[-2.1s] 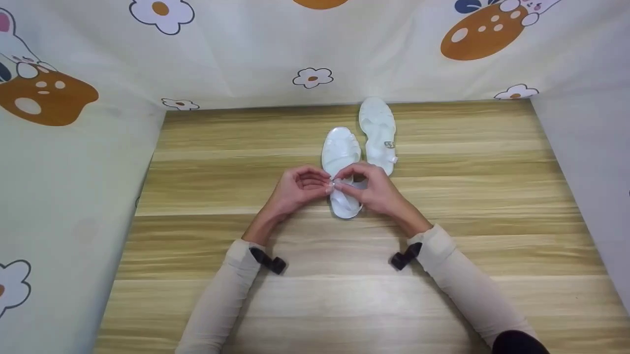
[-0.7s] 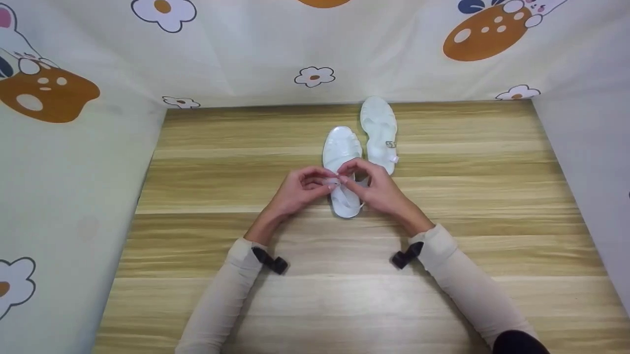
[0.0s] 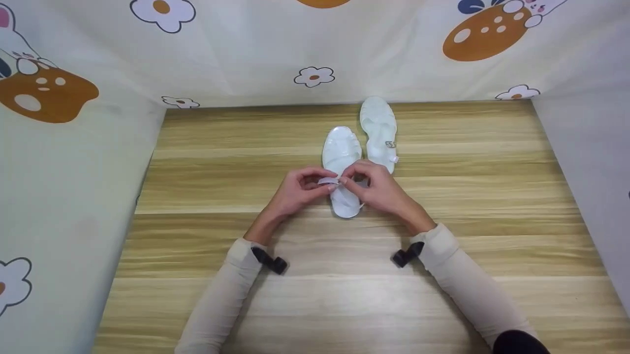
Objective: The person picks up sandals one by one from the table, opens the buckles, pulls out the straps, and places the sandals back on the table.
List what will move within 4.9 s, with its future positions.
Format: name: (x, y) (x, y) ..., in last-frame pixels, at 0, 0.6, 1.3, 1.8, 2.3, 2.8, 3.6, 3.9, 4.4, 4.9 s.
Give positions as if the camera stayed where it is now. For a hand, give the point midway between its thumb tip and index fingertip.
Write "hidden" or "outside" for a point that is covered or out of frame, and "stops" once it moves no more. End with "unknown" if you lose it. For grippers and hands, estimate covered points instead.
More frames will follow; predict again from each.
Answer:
right hand: (337, 185) (337, 186) (339, 189) (341, 188) (338, 188) (337, 185) (340, 185) (341, 185) (342, 181) (357, 168)

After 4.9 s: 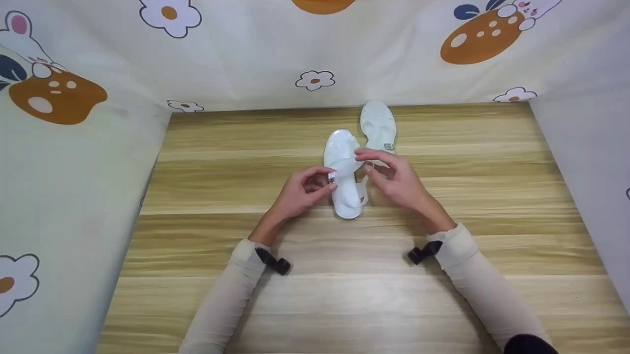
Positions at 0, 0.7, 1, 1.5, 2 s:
white jelly sandal: (344, 172) (344, 173) (344, 173) (343, 168) (335, 146)
left hand: (331, 184) (328, 180) (328, 183) (332, 183) (325, 159)
right hand: (358, 168) (363, 181) (356, 183) (352, 177) (337, 154)

